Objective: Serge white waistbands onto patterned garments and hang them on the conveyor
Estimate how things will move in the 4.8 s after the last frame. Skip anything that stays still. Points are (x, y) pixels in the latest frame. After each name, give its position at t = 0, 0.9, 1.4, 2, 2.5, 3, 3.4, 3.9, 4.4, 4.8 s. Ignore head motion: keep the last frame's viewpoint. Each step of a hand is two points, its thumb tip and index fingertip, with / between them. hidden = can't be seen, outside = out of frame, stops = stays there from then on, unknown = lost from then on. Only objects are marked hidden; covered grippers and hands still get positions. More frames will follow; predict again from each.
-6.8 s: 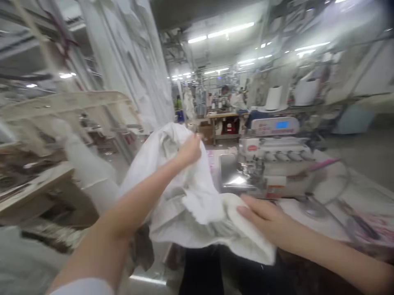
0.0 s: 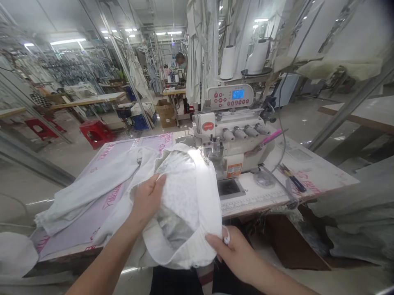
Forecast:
white patterned pants with waistband: (172, 199) (161, 186) (172, 228) (177, 198) (172, 206) (171, 211) (170, 196) (163, 172) (180, 210) (181, 211)
left hand: (165, 177)/(163, 190) (185, 206)/(178, 213) outside (193, 220)/(195, 220) (183, 199)/(170, 187) (155, 182)/(157, 182) (155, 161)/(155, 163) (190, 184)/(185, 184) outside outside
right hand: (208, 237)/(218, 255) (204, 179)/(211, 190) outside (224, 294)/outside (215, 294)/outside (216, 280)/outside (212, 227)/(219, 247) (205, 184)/(209, 195) (206, 261)/(218, 292) (218, 273)/(229, 289)

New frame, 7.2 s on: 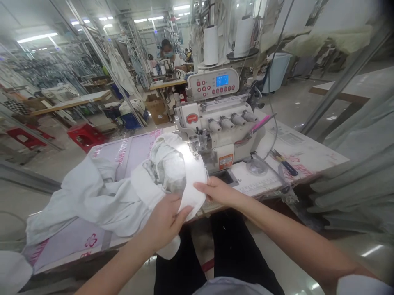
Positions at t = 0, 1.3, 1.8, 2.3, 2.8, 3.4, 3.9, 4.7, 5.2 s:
white patterned pants with waistband: (148, 182) (153, 216) (153, 197) (143, 191) (155, 216) (155, 216) (154, 218) (145, 189) (138, 186)
left hand: (190, 212)/(187, 217) (166, 201)/(164, 212) (151, 161)/(147, 173) (192, 207)/(193, 211) outside (200, 283)/(207, 291) (155, 196)/(156, 203) (203, 224)/(217, 214) unknown
right hand: (194, 184)/(207, 200) (205, 292)/outside (199, 225)/(208, 236) (195, 193)/(204, 201) (208, 250)/(217, 259) (202, 268)/(213, 280) (200, 269)/(212, 286) (189, 189)/(202, 202) (195, 156)/(201, 165)

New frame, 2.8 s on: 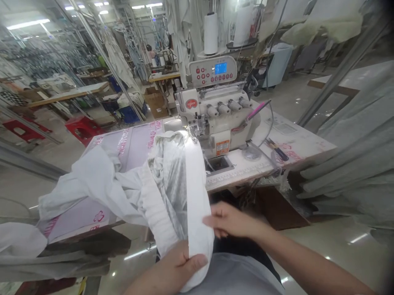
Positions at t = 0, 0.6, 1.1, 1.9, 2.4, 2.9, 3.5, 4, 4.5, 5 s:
white patterned pants with waistband: (157, 188) (157, 190) (156, 190) (148, 164) (143, 156) (144, 169) (141, 167) (150, 199) (147, 192) (154, 189)
left hand: (206, 252)/(208, 262) (196, 242)/(202, 249) (156, 174)/(157, 181) (199, 192)/(212, 183) unknown
right hand: (203, 214)/(210, 223) (198, 228)/(207, 239) (196, 226)/(206, 240) (187, 164)/(199, 176) (193, 133)/(198, 140) (190, 174)/(198, 188) (189, 160)/(200, 169) (202, 242)/(212, 254) (198, 222)/(209, 235) (198, 234)/(200, 248)

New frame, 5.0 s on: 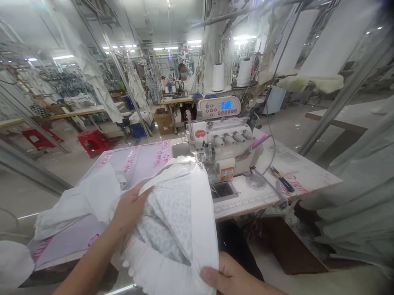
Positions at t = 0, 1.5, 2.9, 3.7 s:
white patterned pants with waistband: (160, 215) (162, 222) (165, 194) (158, 177)
left hand: (154, 186)/(156, 186) outside (162, 166)/(160, 177) (193, 191)/(200, 175)
right hand: (204, 275)/(204, 294) outside (204, 226)/(210, 246) (200, 176)/(204, 187)

